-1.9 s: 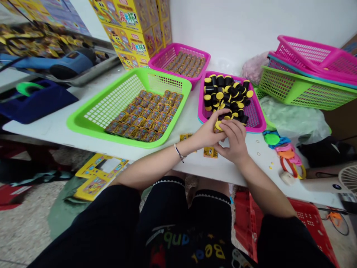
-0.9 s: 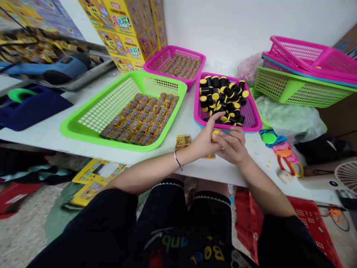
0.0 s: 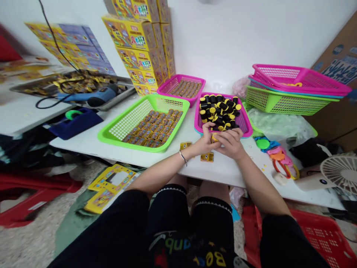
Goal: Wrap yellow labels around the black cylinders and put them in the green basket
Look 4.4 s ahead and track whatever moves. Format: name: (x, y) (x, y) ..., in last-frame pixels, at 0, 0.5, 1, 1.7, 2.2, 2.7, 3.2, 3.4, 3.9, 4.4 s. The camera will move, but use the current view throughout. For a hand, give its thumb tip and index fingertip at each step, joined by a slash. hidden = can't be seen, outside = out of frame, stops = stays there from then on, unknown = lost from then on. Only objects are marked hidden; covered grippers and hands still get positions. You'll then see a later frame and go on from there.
black cylinder with yellow cap: hidden hidden hidden hidden hidden (235, 121) (230, 124) (234, 122) (228, 129) (223, 130)
yellow printed label sleeve: hidden hidden hidden hidden hidden (206, 156) (206, 143) (221, 127) (218, 132) (214, 133)
right hand: (212, 144)/(213, 137) (210, 145)/(211, 138) (214, 140)/(215, 134) (229, 131)/(225, 128) (218, 124)/(215, 116) (228, 122)/(236, 115) (225, 127)/(232, 120) (235, 122)/(239, 117) (230, 127)/(232, 124) (221, 136)/(226, 126)

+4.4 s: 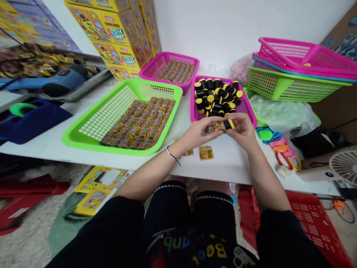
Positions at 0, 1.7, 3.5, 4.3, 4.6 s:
black cylinder with yellow cap: (228, 124) (210, 133) hidden hidden hidden
black cylinder with yellow cap: hidden hidden (231, 108) (247, 109) (238, 114)
yellow printed label sleeve: hidden hidden hidden (205, 153) (213, 132)
left hand: (222, 132)/(224, 119) (223, 141)/(216, 114) (178, 119)/(180, 119) (200, 163)/(200, 167) (219, 139)/(215, 135)
right hand: (227, 133)/(230, 120) (207, 144)/(208, 133) (224, 107)/(224, 101) (245, 116)/(251, 107) (236, 121)/(242, 110)

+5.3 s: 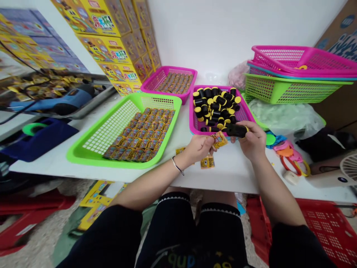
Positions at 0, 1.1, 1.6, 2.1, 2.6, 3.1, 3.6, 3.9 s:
black cylinder with yellow cap: (237, 131) (233, 137) (224, 141) (220, 139) (219, 134) (212, 141) (216, 146) (201, 141)
yellow printed label sleeve: (219, 139) (221, 140) (220, 143) (219, 139) (216, 136) (209, 138) (201, 141) (195, 143)
left hand: (212, 138)/(214, 153) (228, 147)/(229, 137) (225, 149)/(228, 138) (221, 145)/(222, 135) (227, 143)/(221, 139) (221, 148)/(220, 134) (226, 160)/(224, 134) (207, 148)/(201, 132)
right hand: (245, 135)/(238, 125) (235, 145)/(233, 131) (227, 144)/(227, 136) (222, 136)/(224, 135) (217, 146)/(219, 132) (209, 153)/(208, 143) (211, 156)/(212, 149) (219, 144)/(225, 144)

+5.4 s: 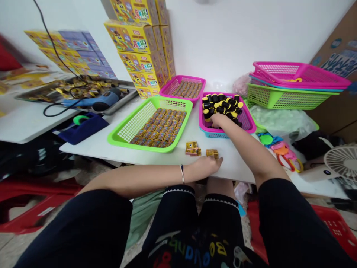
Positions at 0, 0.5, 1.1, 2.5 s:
black cylinder with yellow cap: hidden (235, 114) (230, 121) (213, 123)
yellow printed label sleeve: hidden (210, 153) (221, 124) (211, 124)
left hand: (211, 161)/(220, 158) (210, 151)/(216, 149) (217, 129)/(216, 130) (218, 129)/(211, 109)
right hand: (212, 127)/(211, 124) (230, 113)/(232, 106) (233, 120)/(234, 121) (213, 135)/(217, 119)

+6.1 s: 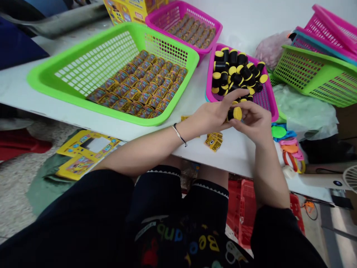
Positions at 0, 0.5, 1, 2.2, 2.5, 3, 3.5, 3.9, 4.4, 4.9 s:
black cylinder with yellow cap: (235, 113) (233, 112) (235, 113) (232, 116) (231, 125) (231, 118) (227, 113) (229, 114) (226, 123) (227, 120)
left hand: (236, 123)/(244, 92) (237, 118)/(241, 85) (229, 114)/(243, 92) (232, 115)/(246, 93) (229, 122)/(252, 106) (239, 116)/(246, 87) (236, 113)/(235, 80) (236, 118)/(240, 77) (233, 128)/(245, 83) (235, 128)/(243, 89)
right hand: (230, 123)/(232, 107) (232, 120)/(235, 106) (233, 120)/(238, 106) (229, 125)/(236, 116) (223, 130)/(233, 117) (231, 126)/(239, 111) (216, 129)/(222, 112) (234, 130)/(232, 109) (230, 117)/(227, 119) (231, 119)/(229, 115)

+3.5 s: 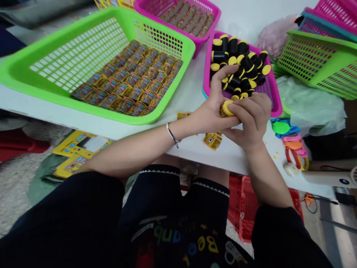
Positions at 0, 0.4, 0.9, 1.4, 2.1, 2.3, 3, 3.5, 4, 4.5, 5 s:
black cylinder with yellow cap: (227, 109) (229, 109) (226, 119) (226, 116) (225, 108) (225, 105) (282, 86) (225, 104) (258, 97) (263, 102) (263, 104)
yellow printed label sleeve: (224, 112) (225, 111) (224, 119) (223, 116) (224, 114) (225, 108) (219, 104) (215, 88) (248, 84) (246, 88) (244, 97)
left hand: (237, 108)/(236, 70) (237, 113)/(242, 65) (234, 125)/(247, 73) (235, 125)/(245, 80) (245, 93)/(238, 82) (245, 93)/(239, 83) (243, 98)/(241, 78) (217, 57)/(220, 71) (241, 90)/(237, 77) (247, 104)/(237, 94) (240, 118)/(247, 103)
right hand: (215, 126)/(221, 108) (235, 128)/(232, 104) (230, 113)/(227, 115) (231, 115)/(229, 111) (222, 124)/(240, 88) (225, 119)/(244, 85) (277, 94)/(269, 78) (224, 114)/(228, 93) (250, 107)/(258, 86) (253, 111)/(262, 89) (249, 117)/(262, 97)

